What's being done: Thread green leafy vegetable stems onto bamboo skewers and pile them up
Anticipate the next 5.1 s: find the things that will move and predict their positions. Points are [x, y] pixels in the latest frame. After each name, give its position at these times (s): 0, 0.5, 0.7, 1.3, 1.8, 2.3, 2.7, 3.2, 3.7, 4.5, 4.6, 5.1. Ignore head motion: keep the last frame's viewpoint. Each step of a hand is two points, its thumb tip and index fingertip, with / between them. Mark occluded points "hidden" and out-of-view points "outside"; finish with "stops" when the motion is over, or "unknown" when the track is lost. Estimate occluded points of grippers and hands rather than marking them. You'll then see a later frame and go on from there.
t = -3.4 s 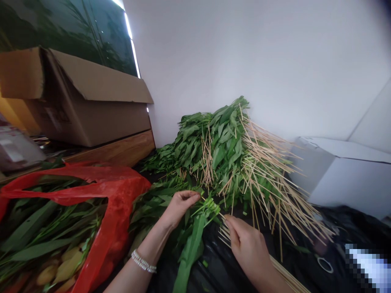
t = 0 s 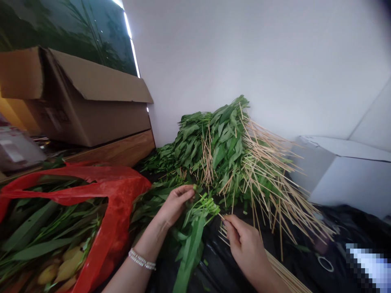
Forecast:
bamboo skewer with leafy greens: [211, 206] [210, 206] [210, 206] [211, 206] [210, 207] [211, 207] [211, 207] [212, 208] [186, 253] [187, 251] [187, 251] [194, 233]
left hand: [195, 192]/[195, 188] [197, 193]/[199, 191] [197, 193]/[199, 191] [200, 195]/[201, 193] [202, 197]/[201, 198] [202, 198]/[200, 198] [204, 199]/[203, 199] [205, 201]/[204, 203] [202, 197]/[203, 197] [200, 206]/[203, 203] [199, 208]/[202, 206] [194, 188]/[194, 187]
right hand: [228, 223]/[222, 225] [227, 223]/[221, 225] [228, 223]/[221, 223] [227, 223]/[221, 226] [228, 224]/[220, 225] [229, 225]/[220, 225] [229, 225]/[220, 226] [228, 224]/[221, 228] [214, 257]/[210, 267] [213, 256]/[210, 265] [213, 256]/[210, 265] [217, 246]/[212, 254]

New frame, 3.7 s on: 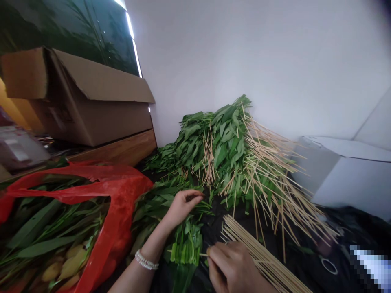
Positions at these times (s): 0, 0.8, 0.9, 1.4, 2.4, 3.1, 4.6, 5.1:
bamboo skewer with leafy greens: [188, 253] [188, 251] [188, 251] [196, 233] [212, 206] [212, 206] [211, 208] [212, 210]
leafy green stem: hidden hidden [197, 207] [190, 207] [187, 200] [188, 212] [187, 215] [189, 220]
left hand: [204, 197]/[204, 197] [201, 205]/[204, 203] [201, 207]/[203, 205] [196, 188]/[196, 187] [184, 181]/[180, 177] [199, 194]/[201, 190] [201, 197]/[200, 195] [204, 202]/[202, 199]
right hand: [215, 257]/[211, 267] [214, 256]/[211, 265] [214, 256]/[212, 265] [219, 246]/[213, 254] [229, 225]/[222, 224] stops

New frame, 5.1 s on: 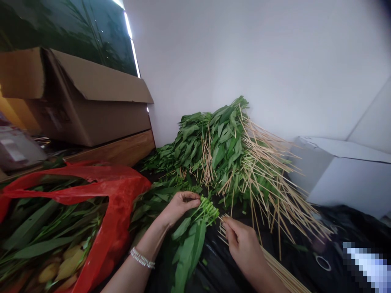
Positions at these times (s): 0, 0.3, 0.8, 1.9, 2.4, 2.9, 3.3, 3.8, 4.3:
bamboo skewer with leafy greens: [210, 209] [208, 206] [212, 190] [244, 93] [240, 110] stops
left hand: [202, 202]/[200, 199] [207, 208]/[206, 195] [182, 184]/[197, 192] [195, 196]/[195, 205] [196, 197]/[196, 205] [196, 198]/[196, 204] [199, 199]/[200, 200] [203, 213]/[207, 210] [208, 203]/[209, 202]
right hand: [227, 224]/[220, 225] [226, 223]/[218, 221] [243, 211]/[238, 206] [261, 116]/[257, 115] [241, 125]/[245, 122] unknown

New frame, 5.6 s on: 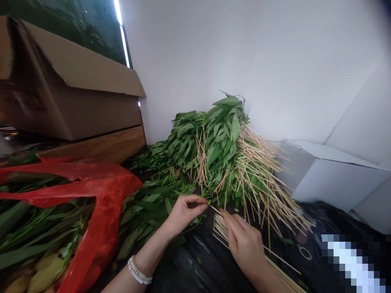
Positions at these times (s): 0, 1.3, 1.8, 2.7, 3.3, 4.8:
bamboo skewer: [224, 216] [223, 216] [221, 219] [221, 221] [218, 227] [220, 214]
green stem with small leaf: [199, 215] [202, 216] [202, 221] [202, 222] [203, 237] [202, 227]
right hand: [230, 223]/[219, 210] [227, 221]/[218, 211] [227, 224]/[217, 215] [227, 225]/[216, 216] [226, 234]/[214, 224] [228, 224]/[218, 213]

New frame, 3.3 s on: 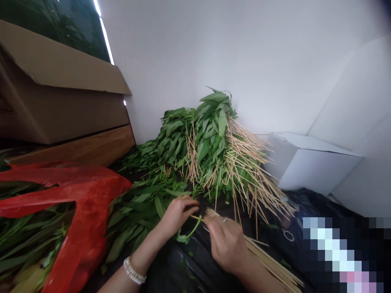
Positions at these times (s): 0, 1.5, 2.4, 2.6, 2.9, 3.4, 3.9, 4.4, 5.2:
bamboo skewer: [206, 221] [208, 209] [207, 211] [208, 212] [209, 212] [206, 214] [201, 224] [196, 234] [207, 212]
green stem with small leaf: [191, 232] [190, 223] [190, 225] [190, 225] [191, 226] [188, 228] [184, 239] [181, 250] [191, 226]
thin green stem: hidden [185, 204] [188, 209] [189, 209] [191, 209] [186, 214] [180, 230] [179, 240] [186, 219]
left hand: [198, 207]/[200, 205] [194, 199]/[193, 197] [199, 205]/[197, 203] [199, 206]/[198, 203] [199, 206]/[201, 204] [197, 207]/[196, 207] [190, 195]/[194, 204] [190, 222]/[186, 216] [194, 199]/[197, 206]
right hand: [213, 227]/[202, 218] [216, 217]/[207, 207] [214, 218]/[206, 208] [216, 218]/[207, 208] [216, 219]/[207, 209] [213, 220]/[205, 212] [206, 230]/[199, 225] [201, 239]/[196, 237] [213, 218]/[205, 213]

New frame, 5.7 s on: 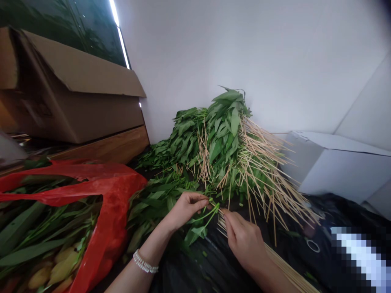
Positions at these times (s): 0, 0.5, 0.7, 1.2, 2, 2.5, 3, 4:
bamboo skewer: [222, 212] [222, 212] [222, 212] [222, 214] [222, 213] [221, 213] [221, 212] [211, 228]
green stem with small leaf: [206, 225] [206, 225] [206, 226] [205, 226] [200, 219] [200, 220] [205, 224] [202, 235]
thin green stem: [201, 218] [201, 218] [201, 218] [201, 220] [198, 213] [200, 215] [202, 217] [197, 228]
leafy green stem: [198, 212] [198, 212] [198, 213] [200, 213] [199, 206] [197, 204] [195, 205] hidden
left hand: [211, 202]/[212, 205] [211, 202]/[212, 204] [211, 203]/[212, 205] [212, 205]/[212, 208] [210, 202]/[208, 202] [215, 208]/[213, 207] [207, 197]/[206, 198] [198, 205]/[200, 204]
right hand: [228, 218]/[220, 211] [228, 219]/[221, 210] [228, 218]/[220, 210] [229, 220]/[220, 211] [230, 219]/[221, 211] [228, 221]/[220, 214] [230, 219]/[220, 213] [219, 234]/[215, 238]

